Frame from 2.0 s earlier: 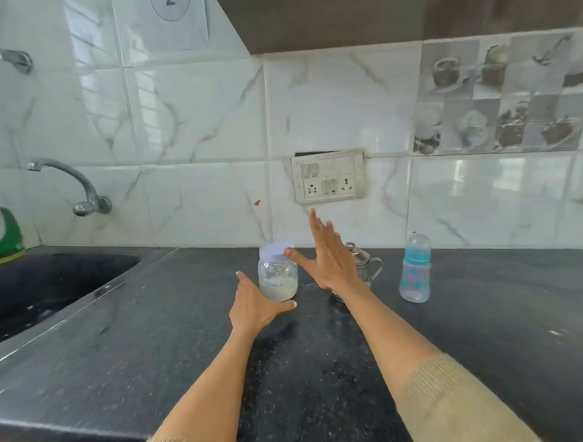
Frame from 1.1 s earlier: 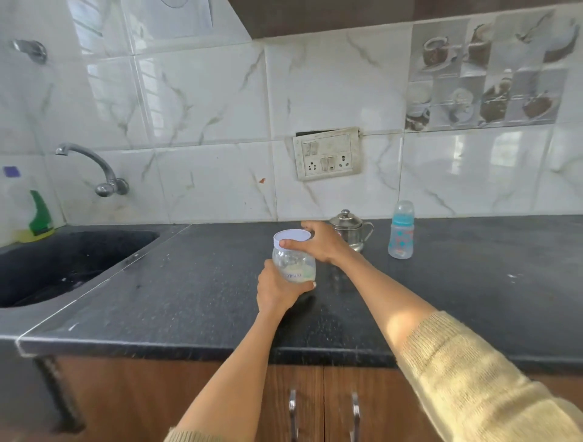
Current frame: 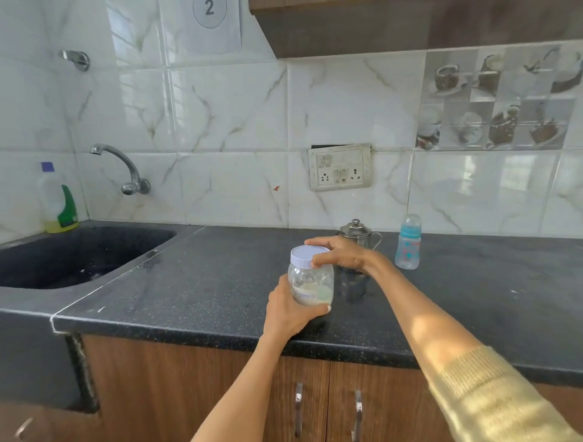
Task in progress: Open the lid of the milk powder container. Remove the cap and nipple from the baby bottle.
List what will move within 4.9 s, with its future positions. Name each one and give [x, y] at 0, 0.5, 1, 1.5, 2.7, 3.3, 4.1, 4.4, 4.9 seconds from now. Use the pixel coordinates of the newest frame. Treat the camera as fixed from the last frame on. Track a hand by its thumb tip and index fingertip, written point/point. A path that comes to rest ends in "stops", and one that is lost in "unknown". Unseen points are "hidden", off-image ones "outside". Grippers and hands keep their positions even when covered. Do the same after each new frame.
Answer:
clear milk powder jar: [312, 283] [311, 281] [308, 280] [303, 279] [295, 276] stops
pale lavender jar lid: [310, 255] [311, 254] [307, 254] [303, 254] [315, 238] [315, 252] [315, 272] stops
left hand: [330, 306]/[300, 277] [331, 304]/[298, 277] [328, 303]/[295, 276] [323, 302]/[289, 276] [316, 304]/[291, 277] [313, 305]/[292, 275] [418, 308]/[341, 255] [436, 278]/[379, 249] [411, 259]/[389, 243]
right hand: [306, 268]/[304, 248] [298, 261]/[307, 257] [300, 262]/[294, 249] [283, 263]/[286, 236] [315, 251]/[308, 223] [304, 277]/[303, 274] [412, 287]/[404, 242] [424, 281]/[438, 255] [403, 253]/[418, 244]

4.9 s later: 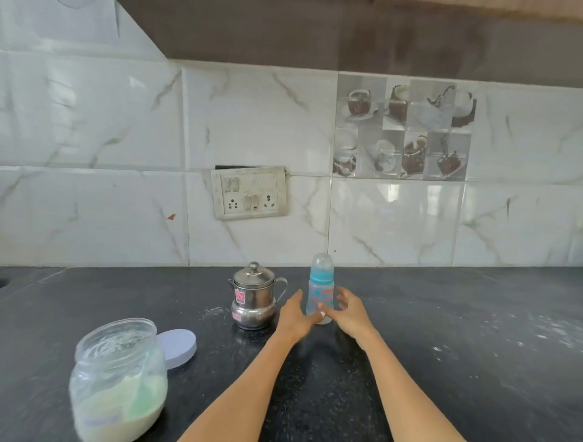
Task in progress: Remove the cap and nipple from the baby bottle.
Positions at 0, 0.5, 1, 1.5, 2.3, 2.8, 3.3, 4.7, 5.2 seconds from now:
printed baby bottle: [321, 300] [293, 329] [241, 376] [244, 393] [238, 402] [236, 407] [233, 413] [213, 429] [203, 437]
clear dome bottle cap: [322, 262] [295, 283] [235, 330] [229, 334] [248, 235] [307, 362] [302, 378] stops
bottle nipple with teal ring: [322, 274] [295, 297] [239, 343] [235, 350] [235, 342] [234, 345] [233, 347] [201, 379] [212, 317]
left hand: [323, 312]/[299, 288] [299, 351]/[291, 319] [264, 404]/[237, 357] [262, 341]/[242, 324] [262, 339]/[247, 326] [263, 344]/[246, 326] [264, 345]/[243, 323] [264, 345]/[240, 323] [263, 350]/[238, 324]
right hand: [315, 304]/[334, 288] [290, 332]/[301, 313] [235, 386]/[254, 359] [214, 324]/[238, 306] [246, 228]/[258, 214] [298, 342]/[312, 324] [289, 330]/[315, 305] [210, 342]/[195, 322] [262, 311]/[227, 294]

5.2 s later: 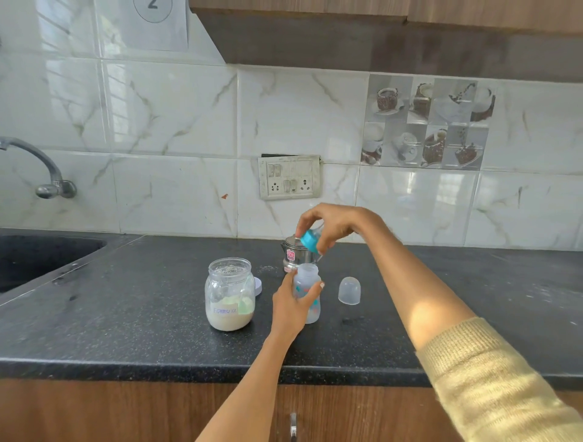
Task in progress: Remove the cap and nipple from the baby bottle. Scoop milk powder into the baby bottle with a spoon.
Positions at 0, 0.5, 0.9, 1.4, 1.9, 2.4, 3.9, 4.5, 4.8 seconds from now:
bottle nipple with teal ring: [312, 240] [367, 307] [365, 315] stops
mint green plastic spoon: [244, 301] [244, 301] [244, 301] [244, 301] hidden hidden [239, 266] [299, 248] [325, 255]
left hand: [320, 281]/[298, 267] [319, 282]/[298, 269] [320, 283]/[296, 268] [329, 295]/[266, 253] [257, 301]/[173, 281] [254, 318]/[216, 306] [254, 317]/[217, 306] [264, 318]/[194, 293] [321, 324]/[258, 281]
right hand: [320, 254]/[299, 242] [375, 320]/[352, 310] [368, 325]/[348, 312] [328, 270]/[315, 251] [231, 269]/[235, 265] [244, 267]/[250, 259] [251, 257]/[256, 263] [319, 247]/[322, 251] [343, 256]/[346, 260]

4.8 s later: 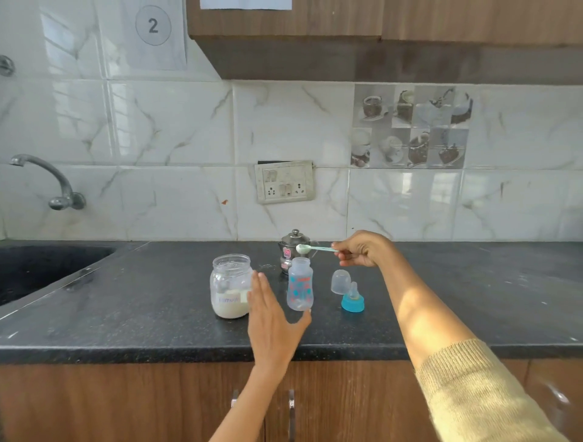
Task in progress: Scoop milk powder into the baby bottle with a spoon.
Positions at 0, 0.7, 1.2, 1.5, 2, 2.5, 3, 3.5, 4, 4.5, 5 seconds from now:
mint green plastic spoon: [314, 248] [312, 257] [303, 259] [300, 259] [310, 258] [312, 260] [311, 247] [256, 245] [242, 265] [238, 274] [234, 283]
left hand: [312, 307]/[256, 272] [310, 299]/[289, 285] [307, 300]/[290, 286] [308, 299]/[289, 285] [308, 299]/[290, 286] [308, 300]/[289, 284] [314, 289]/[280, 270] [258, 290]/[196, 272] [252, 303]/[219, 293] [253, 302]/[209, 287] [311, 285]/[257, 256]
right hand: [332, 249]/[334, 252] [325, 247]/[330, 254] [319, 249]/[315, 248] [316, 249]/[312, 254] [320, 249]/[325, 252] [323, 256]/[326, 260] [326, 243]/[329, 246] [274, 242]/[276, 245] [241, 252]/[249, 256] [254, 248]/[263, 251] [312, 239]/[321, 241]

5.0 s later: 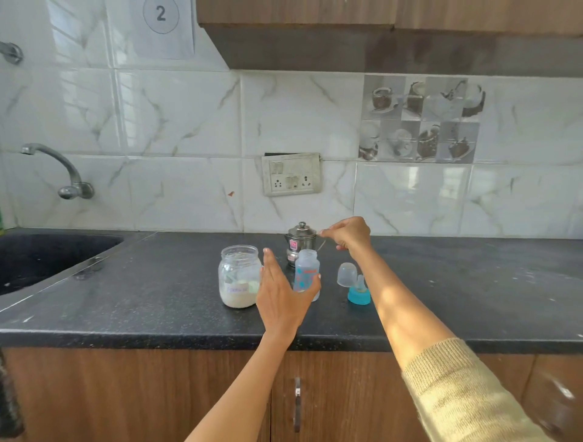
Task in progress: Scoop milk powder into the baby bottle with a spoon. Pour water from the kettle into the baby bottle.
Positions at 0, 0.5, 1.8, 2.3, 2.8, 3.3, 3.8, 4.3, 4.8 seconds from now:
small steel kettle: [301, 242] [301, 242] [299, 238] [302, 233] [329, 229] [333, 251] [330, 258] stops
left hand: [319, 277]/[266, 248] [326, 286]/[297, 270] [317, 288]/[300, 269] [317, 287]/[300, 270] [317, 289]/[298, 277] [314, 293]/[294, 279] stops
right hand: [320, 231]/[328, 234] [313, 233]/[327, 233] [315, 239]/[314, 236] [318, 232]/[318, 230] [346, 219]/[344, 216] [351, 234]/[348, 230] [348, 238]/[345, 234] [348, 236]/[344, 232] [347, 237]/[338, 230]

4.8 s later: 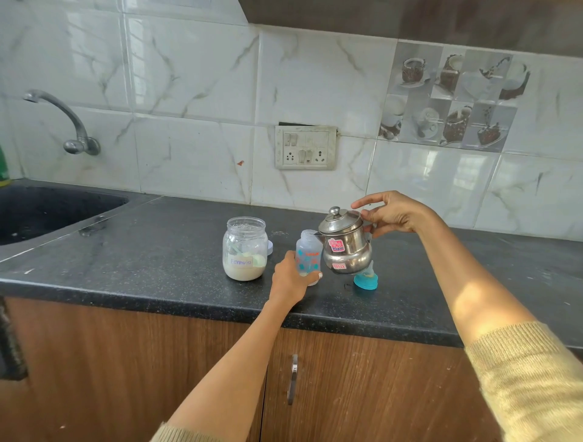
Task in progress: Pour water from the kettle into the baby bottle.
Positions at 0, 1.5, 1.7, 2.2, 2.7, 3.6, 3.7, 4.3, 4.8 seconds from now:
right hand: [361, 219]/[352, 210] [359, 210]/[352, 206] stops

